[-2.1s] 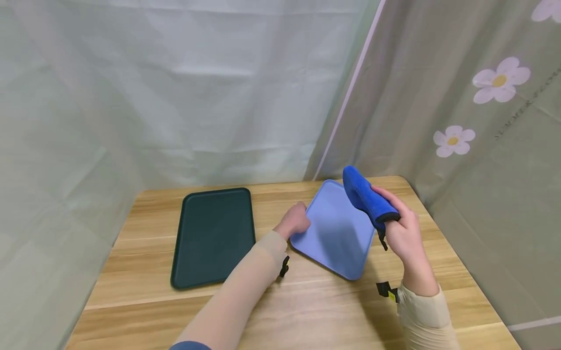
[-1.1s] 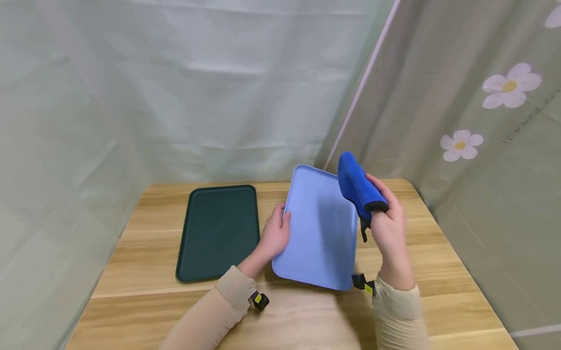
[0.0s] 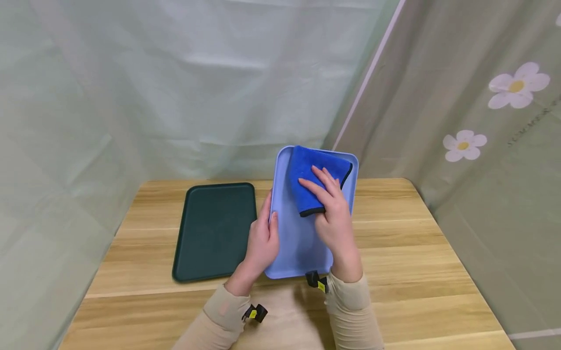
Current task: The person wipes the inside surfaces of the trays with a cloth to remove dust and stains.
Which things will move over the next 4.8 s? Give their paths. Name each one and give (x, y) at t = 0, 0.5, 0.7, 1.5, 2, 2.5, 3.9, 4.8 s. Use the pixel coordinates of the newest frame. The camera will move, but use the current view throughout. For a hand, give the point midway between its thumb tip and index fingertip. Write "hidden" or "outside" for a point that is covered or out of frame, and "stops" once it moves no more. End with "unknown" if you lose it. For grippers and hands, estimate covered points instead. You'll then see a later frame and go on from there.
blue cloth with black trim: (316, 178) (313, 184) (314, 183) (318, 183) (325, 182) (336, 179) (323, 184) (313, 188)
right hand: (305, 193) (298, 198) (297, 196) (300, 194) (307, 193) (318, 189) (305, 197) (296, 202)

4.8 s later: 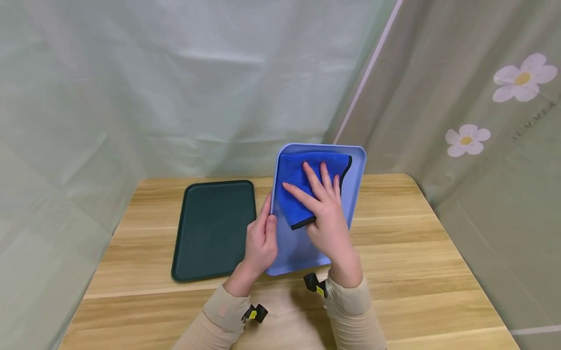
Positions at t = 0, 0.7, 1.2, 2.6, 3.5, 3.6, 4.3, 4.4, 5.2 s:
light blue tray: (315, 207) (311, 205) (311, 205) (307, 203) (307, 202) stops
blue cloth with black trim: (312, 186) (326, 182) (331, 181) (302, 190) (310, 188) (311, 187) (320, 184) stops
left hand: (264, 204) (259, 203) (258, 204) (257, 202) (255, 201) (254, 201) (251, 202) stops
right hand: (295, 201) (310, 195) (314, 193) (286, 206) (294, 204) (295, 203) (306, 200) stops

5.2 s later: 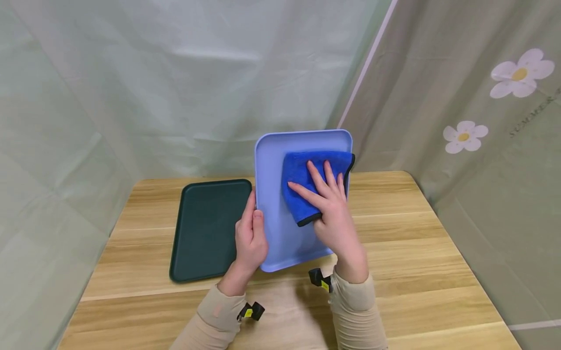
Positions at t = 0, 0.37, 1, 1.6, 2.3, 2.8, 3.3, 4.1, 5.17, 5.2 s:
light blue tray: (302, 197) (300, 196) (299, 197) (300, 196) (298, 195) (297, 196) (294, 194) (292, 193) stops
blue cloth with black trim: (316, 184) (310, 187) (302, 191) (294, 194) (305, 191) (313, 188) (313, 188) (291, 195) stops
left hand: (247, 200) (246, 199) (246, 198) (246, 198) (243, 198) (241, 198) (238, 197) (237, 196) stops

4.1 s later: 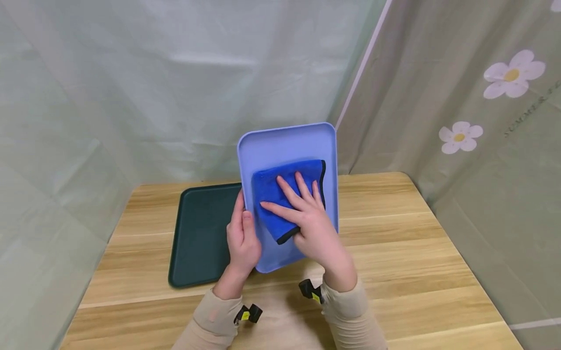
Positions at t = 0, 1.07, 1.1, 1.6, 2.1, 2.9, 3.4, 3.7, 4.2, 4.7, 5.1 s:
light blue tray: (290, 194) (288, 193) (288, 193) (284, 191) (284, 190) (282, 191) (283, 190) (283, 189) (280, 187) stops
blue cloth with black trim: (289, 197) (290, 198) (290, 197) (302, 192) (303, 192) (281, 202) (277, 205) (283, 202) (296, 197) stops
left hand: (235, 199) (232, 198) (231, 198) (227, 199) (227, 198) (226, 196) (226, 195) (225, 195) (222, 196) stops
right hand: (276, 215) (279, 215) (280, 215) (291, 210) (290, 210) (269, 220) (265, 223) (272, 221) (286, 215) stops

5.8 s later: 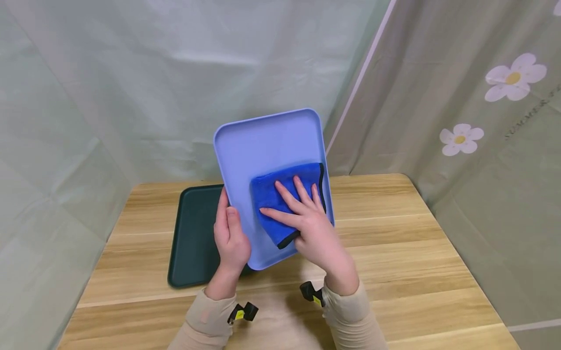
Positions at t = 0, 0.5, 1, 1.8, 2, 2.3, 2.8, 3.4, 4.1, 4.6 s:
blue cloth with black trim: (288, 201) (282, 206) (275, 209) (272, 209) (274, 208) (278, 208) (290, 203) (294, 203) (281, 210) (275, 215)
right hand: (276, 220) (269, 223) (263, 228) (260, 228) (262, 226) (264, 224) (277, 220) (278, 218) (266, 227) (260, 232)

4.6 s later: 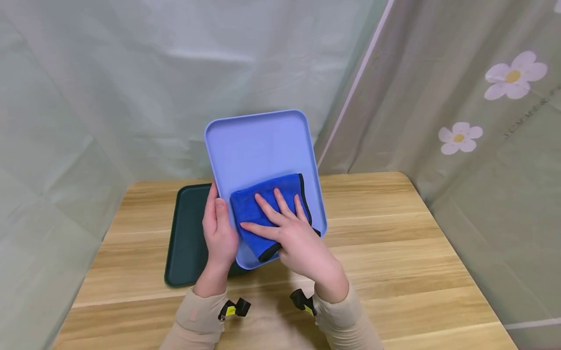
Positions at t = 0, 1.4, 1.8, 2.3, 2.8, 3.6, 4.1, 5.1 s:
blue cloth with black trim: (272, 214) (270, 217) (274, 215) (281, 212) (289, 208) (287, 209) (287, 210) (272, 217)
right hand: (257, 232) (257, 236) (262, 234) (270, 230) (278, 225) (277, 225) (275, 226) (260, 237)

